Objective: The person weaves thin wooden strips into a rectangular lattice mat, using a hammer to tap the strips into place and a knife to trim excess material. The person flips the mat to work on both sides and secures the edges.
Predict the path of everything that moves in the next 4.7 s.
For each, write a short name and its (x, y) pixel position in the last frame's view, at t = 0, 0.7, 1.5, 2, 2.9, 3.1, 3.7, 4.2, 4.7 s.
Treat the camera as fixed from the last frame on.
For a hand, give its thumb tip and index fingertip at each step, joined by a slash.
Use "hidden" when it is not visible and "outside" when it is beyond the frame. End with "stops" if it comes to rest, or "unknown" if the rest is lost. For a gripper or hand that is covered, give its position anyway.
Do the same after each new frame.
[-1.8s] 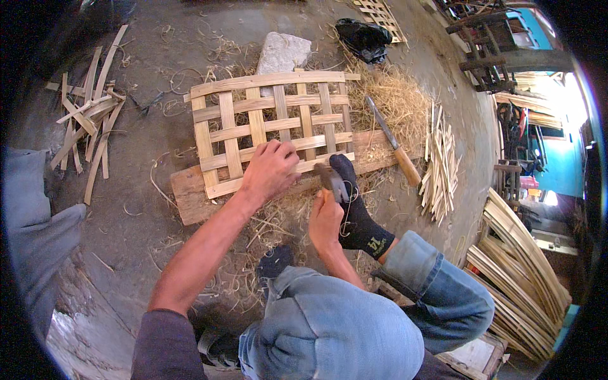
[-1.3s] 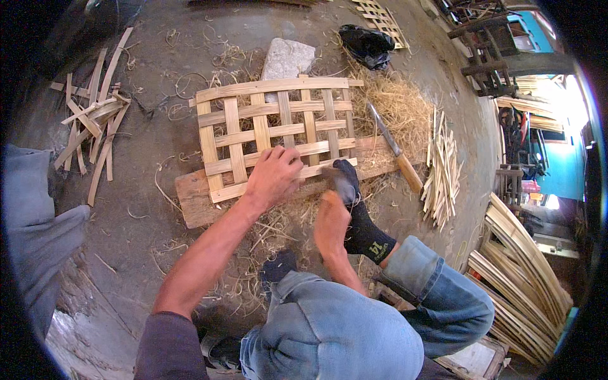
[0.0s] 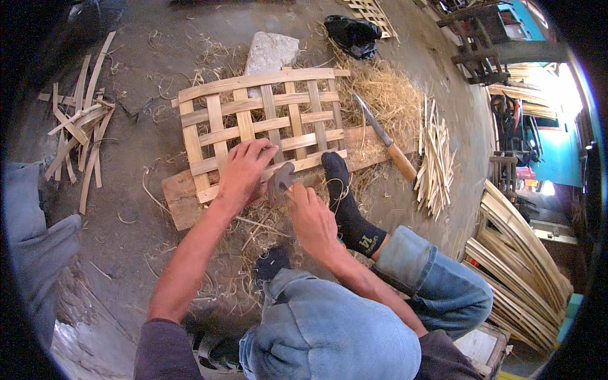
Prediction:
claw hammer with orange and teal handle: (287, 185) (284, 186) (291, 185) (287, 184) (289, 183) (290, 183) (311, 169) (326, 172) (345, 176)
left hand: (260, 171)/(275, 149) (257, 175)/(270, 149) (260, 172)/(275, 151) (255, 173)/(273, 151) (259, 179)/(271, 151) (261, 178)/(273, 151) (267, 179)/(274, 154) (271, 177)/(278, 159) (275, 177)/(277, 139)
right hand: (294, 202)/(298, 189) (295, 201)/(298, 187) (294, 199)/(299, 188) (291, 200)/(296, 189) (292, 197)/(298, 189) (295, 198)/(299, 190) (310, 185)/(316, 178) (323, 185)/(325, 181) (338, 187)/(335, 172)

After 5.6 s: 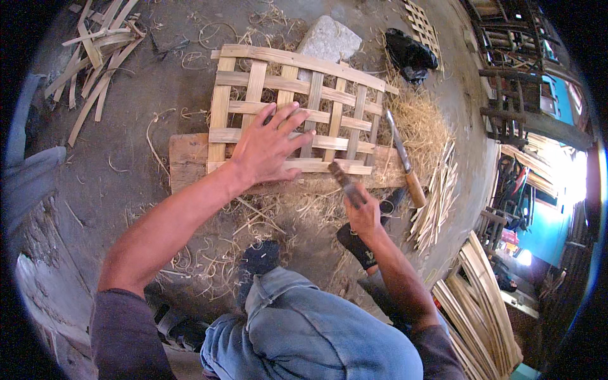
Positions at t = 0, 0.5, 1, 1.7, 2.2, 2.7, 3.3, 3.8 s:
claw hammer with orange and teal handle: (351, 189) (318, 193) (318, 193) (385, 168) (348, 191) (365, 196) (339, 182) (336, 229)
left hand: (296, 171)/(310, 134) (289, 169)/(307, 132) (288, 170)/(304, 134) (287, 169)/(303, 131) (274, 176)/(312, 135) (284, 168)/(308, 125) (283, 167)/(308, 126) (277, 165)/(301, 124)
right hand: (350, 199)/(353, 192) (318, 204)/(324, 196) (320, 209)/(327, 199) (381, 185)/(385, 167) (344, 202)/(343, 191) (351, 197)/(353, 185) (334, 194)/(337, 185) (332, 233)/(339, 226)

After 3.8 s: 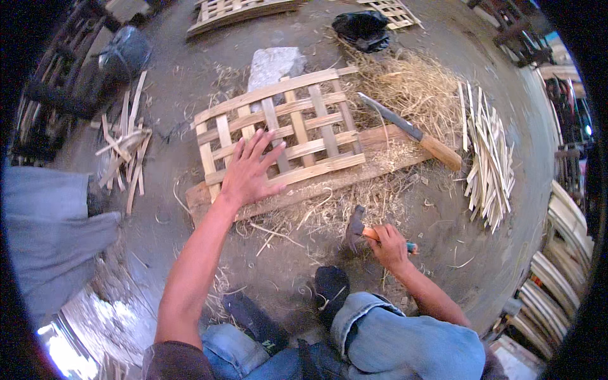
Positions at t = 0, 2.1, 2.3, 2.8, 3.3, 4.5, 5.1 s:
small metal nail: hidden (393, 253) (415, 339) hidden hidden hidden (374, 159)
left hand: (281, 188)/(282, 145) (294, 186)/(291, 153) (333, 183)/(330, 151) (343, 172)/(341, 156) (346, 169)/(342, 157) (346, 164)/(342, 154) (349, 165)/(345, 153)
right hand: (370, 239)/(374, 229) (401, 214)/(392, 207) (424, 337)/(409, 330) (436, 371)/(426, 370) (362, 161)/(363, 159) (443, 364)/(451, 361) (371, 162)/(372, 157)

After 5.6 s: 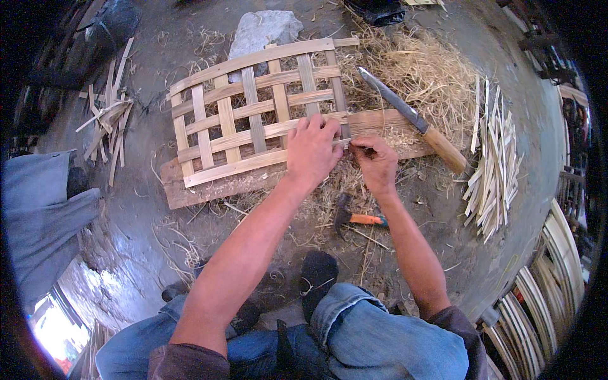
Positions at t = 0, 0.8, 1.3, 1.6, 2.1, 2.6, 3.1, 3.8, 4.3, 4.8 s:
claw hammer with orange and teal handle: (361, 218) (361, 218) (361, 218) (361, 218) (361, 218) (361, 218) (373, 222) (374, 168) stops
left hand: (337, 148)/(334, 134) (337, 148)/(334, 134) (339, 151)/(343, 141) stops
right hand: (353, 150)/(353, 142) (357, 150)/(355, 143) (357, 151)/(356, 144) (356, 150)/(355, 143) (353, 155)/(351, 145) (371, 191)/(373, 181) (377, 228)/(379, 217) (371, 182)/(375, 171) (373, 180)/(376, 178) (372, 180)/(376, 177)

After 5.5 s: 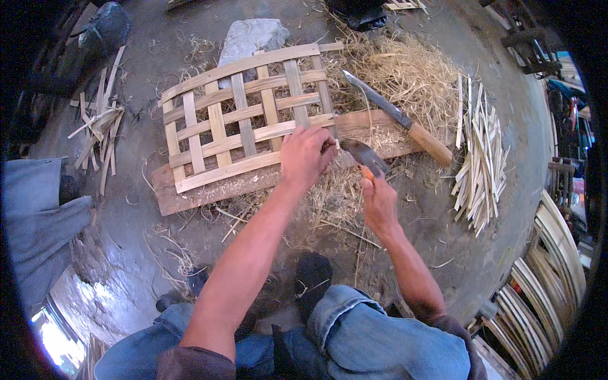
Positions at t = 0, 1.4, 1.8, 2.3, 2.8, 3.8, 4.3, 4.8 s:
claw hammer with orange and teal handle: (366, 168) (373, 173) (371, 167) (366, 164) (366, 151) (354, 158) (374, 169) (376, 152)
left hand: (333, 149)/(329, 143) (317, 149)/(310, 143) (317, 148)/(310, 144) (316, 148)/(311, 144) (316, 147)/(312, 142) (312, 148)/(301, 135) stops
right hand: (368, 181)/(367, 175) (370, 184)/(369, 177) (362, 179)/(362, 165) (361, 181)/(363, 170) (368, 167)/(374, 162) (367, 169)/(375, 164) (365, 174)/(373, 166) (365, 164)/(370, 159)

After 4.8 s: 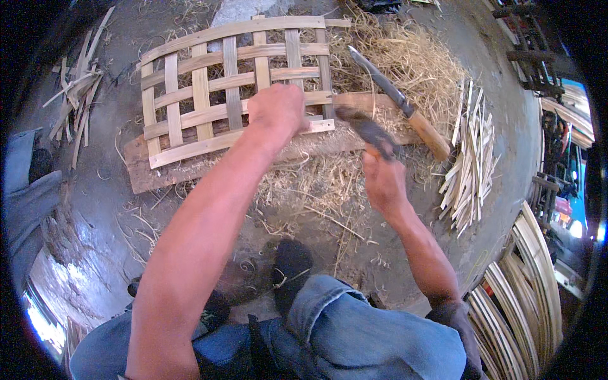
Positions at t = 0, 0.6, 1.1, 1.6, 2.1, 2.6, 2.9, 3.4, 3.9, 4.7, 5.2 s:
woven wooden lattice mat: (237, 87) (237, 87) (237, 87) (233, 91) (234, 86) (232, 90) (243, 99) (226, 89) (233, 91) (246, 100) (235, 92)
claw hammer with orange and teal handle: (372, 141) (364, 199) (365, 212) stops
left hand: (301, 129)/(289, 116) (228, 90)/(206, 91) (123, 120)/(120, 121) (159, 119)/(158, 123) (152, 127)/(149, 131) (146, 124)/(144, 119) (146, 128)/(145, 125) (143, 128)/(146, 133) (155, 125)/(153, 123) (162, 138)/(157, 135) (157, 137)/(148, 146)
right hand: (358, 152)/(363, 146) (361, 209)/(368, 197) (351, 69)/(358, 77) (319, 87)/(319, 83) (319, 90)/(317, 85) (301, 90)/(309, 85) (308, 81)/(317, 82) (325, 84)/(323, 85) (326, 92)/(327, 93) (335, 106)/(340, 105) (327, 108)/(330, 109)

